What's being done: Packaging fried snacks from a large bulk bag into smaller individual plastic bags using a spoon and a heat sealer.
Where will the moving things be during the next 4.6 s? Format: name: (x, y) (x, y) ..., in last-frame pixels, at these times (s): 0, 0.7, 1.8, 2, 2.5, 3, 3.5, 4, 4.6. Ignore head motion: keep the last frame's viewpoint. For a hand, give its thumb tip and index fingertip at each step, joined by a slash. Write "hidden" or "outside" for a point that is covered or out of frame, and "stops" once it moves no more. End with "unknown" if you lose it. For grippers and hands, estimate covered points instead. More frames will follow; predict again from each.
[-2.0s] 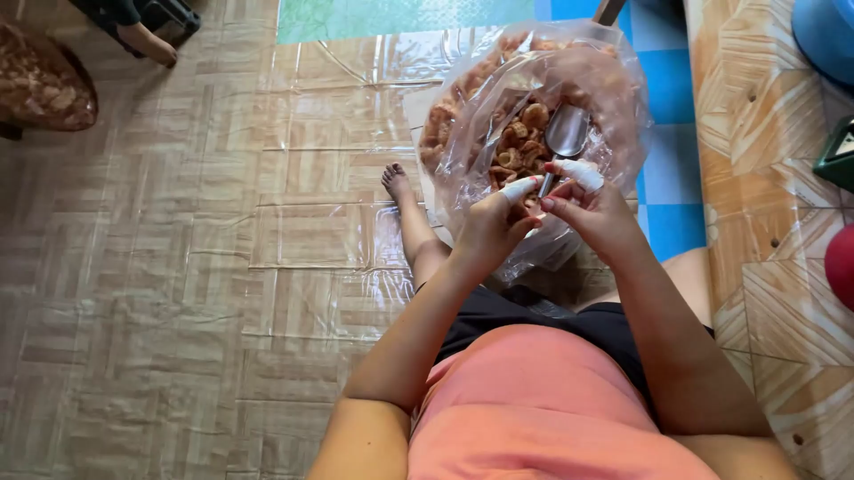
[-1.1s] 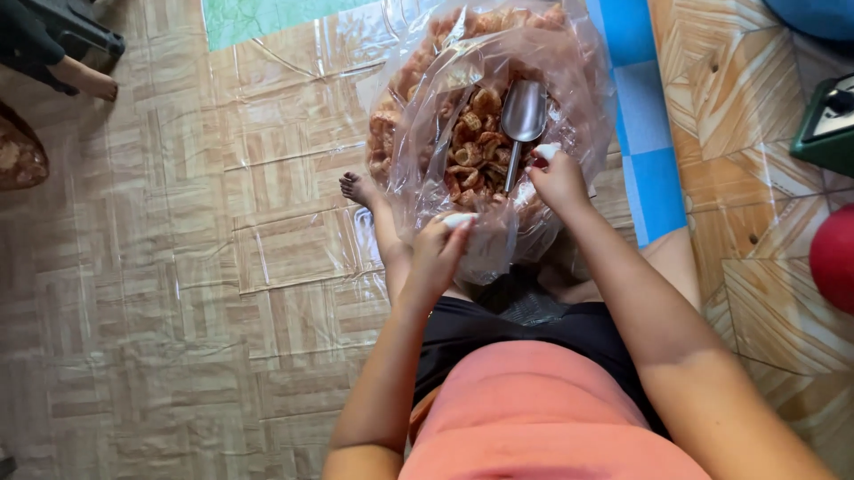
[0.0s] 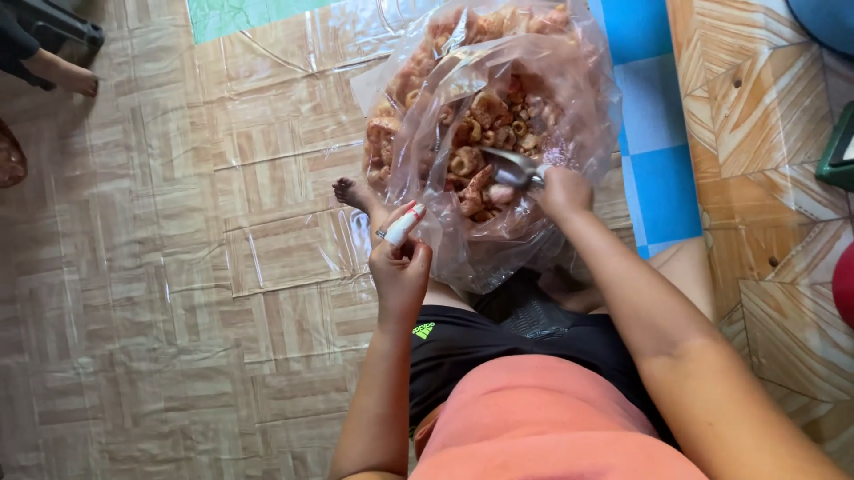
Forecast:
metal scoop: (512, 168) (506, 190) (511, 190) (511, 190) (507, 180) (525, 176) (578, 171) (562, 173) (560, 157)
small clear plastic bag: (438, 240) (433, 241) (443, 245) (435, 242) (446, 233) (456, 215) (500, 165) (499, 165) (509, 169)
left hand: (422, 247)/(422, 206) (416, 248)/(414, 207) (425, 246)/(421, 206) (414, 245)/(411, 205) (429, 239)/(429, 197) (440, 224)/(443, 186) (503, 147)/(502, 118) (497, 158)/(497, 126) (514, 162)/(510, 149)
right hand: (543, 193)/(550, 187) (530, 201)/(537, 197) (525, 260)/(531, 258) (534, 234)/(540, 224) (540, 199)/(541, 198) (545, 213)/(545, 184) (611, 200)/(610, 169) (597, 184)/(627, 164) (600, 151)/(601, 140)

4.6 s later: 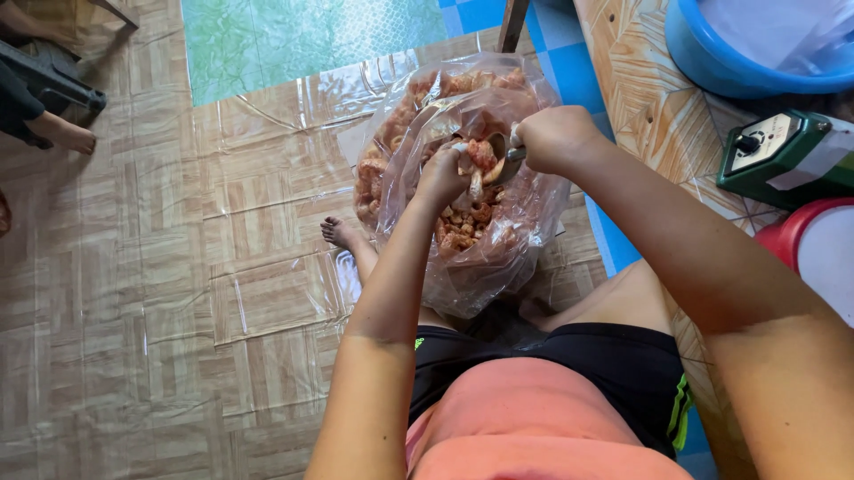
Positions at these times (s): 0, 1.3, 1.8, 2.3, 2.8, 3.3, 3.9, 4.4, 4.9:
metal scoop: (502, 157) (502, 171) (475, 219) (468, 215) stops
small clear plastic bag: (467, 183) (449, 175) (455, 192) (459, 196) (452, 195) (456, 192) (465, 193) (451, 185) (446, 167)
long fried snack piece: hidden (451, 170) (460, 185) (462, 182) hidden hidden hidden hidden hidden
left hand: (471, 176)/(467, 167) (438, 181)/(438, 161) (437, 197)/(436, 175) (439, 200)/(442, 171) (445, 181)/(447, 154) (445, 179)/(448, 156) (463, 176)/(466, 151) (388, 219)/(425, 185) (422, 197)/(427, 165)
right hand: (533, 158)/(534, 150) (539, 192)/(559, 180) (496, 241)/(502, 230) (484, 189)/(484, 159) (448, 172)/(448, 166) (469, 200)/(458, 179) (471, 181)/(479, 179) (472, 153)/(471, 110) (451, 135)/(459, 91)

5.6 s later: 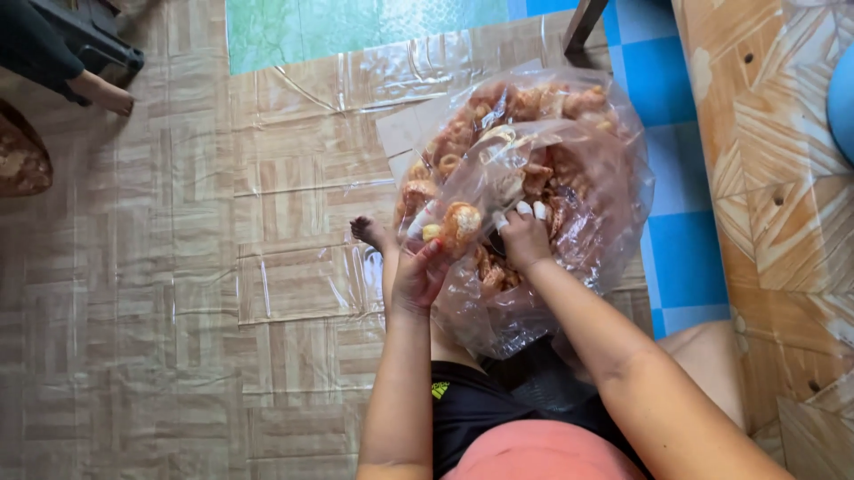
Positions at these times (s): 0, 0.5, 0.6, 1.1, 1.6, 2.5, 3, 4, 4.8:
small clear plastic bag: (462, 220) (486, 226) (500, 237) (535, 317) (558, 340) (538, 329) (518, 307) (571, 369) (582, 340)
orange fried snack piece: hidden (566, 206) (616, 218) (620, 312) (583, 330) hidden hidden hidden hidden
left hand: (432, 244)/(425, 207) (455, 253)/(450, 211) (466, 261)/(463, 220) (489, 315)/(496, 267) (512, 332)/(521, 285) (503, 324)/(508, 265) (485, 264)/(480, 225) (582, 287)/(587, 241) (573, 356)/(570, 269)
right hand: (504, 227)/(501, 220) (557, 228)/(578, 191) (616, 245)/(638, 199) (622, 339)/(640, 287) (607, 366)/(633, 330) (577, 342)/(589, 303) (551, 340)/(557, 285) (600, 371)/(614, 288) (604, 335)/(604, 288)

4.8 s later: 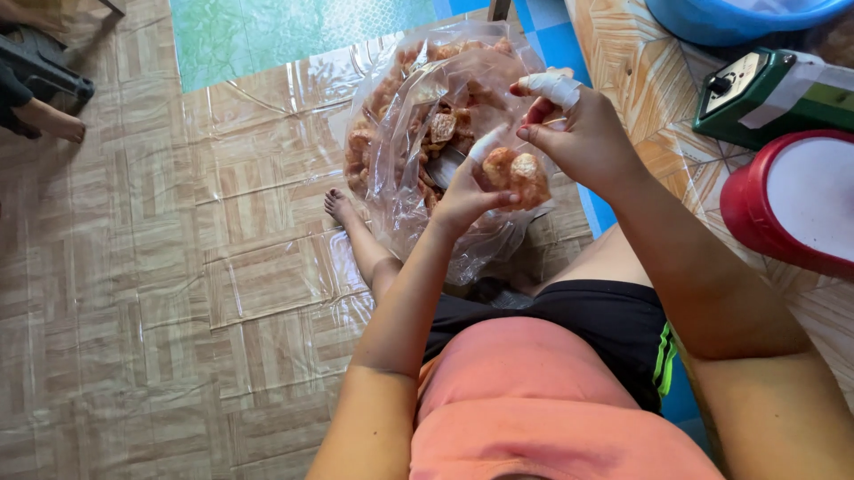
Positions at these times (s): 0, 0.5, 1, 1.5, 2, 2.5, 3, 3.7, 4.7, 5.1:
small clear plastic bag: (515, 171) (492, 174) (473, 179) (385, 170) (396, 166) (394, 158) (399, 173) (402, 186) (448, 174) (512, 144)
curled fried snack piece: hidden hidden hidden hidden hidden hidden hidden hidden (486, 89) (525, 128)
left hand: (515, 201)/(504, 137) (491, 207)/(488, 153) (476, 211)/(472, 167) (397, 189)/(375, 156) (406, 188)/(389, 160) (408, 183)/(394, 156) (411, 199)/(395, 169) (417, 204)/(397, 175) (459, 201)/(436, 158) (512, 187)/(497, 121)
right hand: (522, 134)/(513, 90) (517, 138)/(510, 88) (505, 135)/(499, 101) (456, 166)/(454, 151) (418, 157)/(423, 146) (415, 137)/(425, 125) (442, 130)/(444, 126) (485, 152)/(495, 144) (483, 99)/(504, 62) (577, 104)/(613, 45)

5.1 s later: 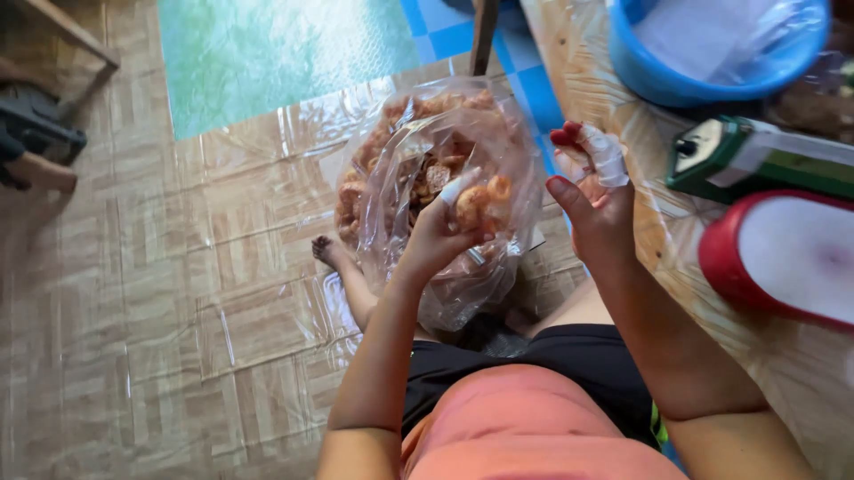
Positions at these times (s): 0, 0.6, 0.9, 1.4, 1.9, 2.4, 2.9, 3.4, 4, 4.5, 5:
small clear plastic bag: (488, 203) outside outside outside outside (792, 137) (783, 179) (781, 197) (783, 190) (783, 194) (792, 197)
green heat sealer: (771, 163) (771, 163) (771, 163) (771, 163) (771, 163) (771, 163) (771, 163) (770, 151) (812, 140) (817, 139) (837, 136)
left hand: (492, 243)/(473, 182) outside outside outside outside (668, 91)/(654, 47) (731, 99)/(765, 52) (725, 94)/(772, 95) outside/(817, 42) outside/(808, 48) outside/(833, 32)
right hand: (544, 178)/(570, 125) outside outside outside outside (828, 12)/(752, 22) outside/(802, 70) (814, 119)/(789, 105) (817, 89)/(813, 97) (819, 94)/(805, 93) (834, 93)/(818, 99)

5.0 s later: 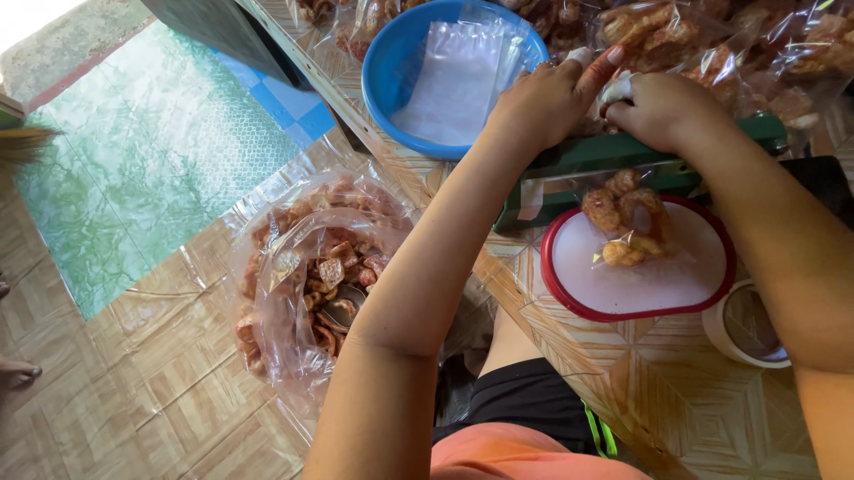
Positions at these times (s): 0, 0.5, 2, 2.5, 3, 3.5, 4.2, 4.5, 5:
small clear plastic bag: (627, 216) (620, 216) (562, 357) hidden hidden hidden hidden hidden hidden
small clear plastic bag: hidden hidden hidden (470, 97) (480, 140) (399, 73) (483, 97) (451, 297) (358, 372)
green heat sealer: (627, 167) (655, 235) stops
left hand: (611, 69)/(589, 69) (591, 50)/(580, 19) (369, 231)/(377, 201) (502, 132)/(473, 135) (458, 167)/(454, 135) (375, 100)/(330, 64) (471, 79)/(453, 36) (431, 299)/(397, 242) (351, 389)/(324, 357)
right hand: (619, 115)/(614, 118) (622, 117)/(620, 108) (597, 393)/(530, 341) outside (648, 264)/(642, 190) (595, 280)/(626, 219) (619, 328)/(643, 262) (479, 355)/(523, 253) (373, 362)/(358, 315)

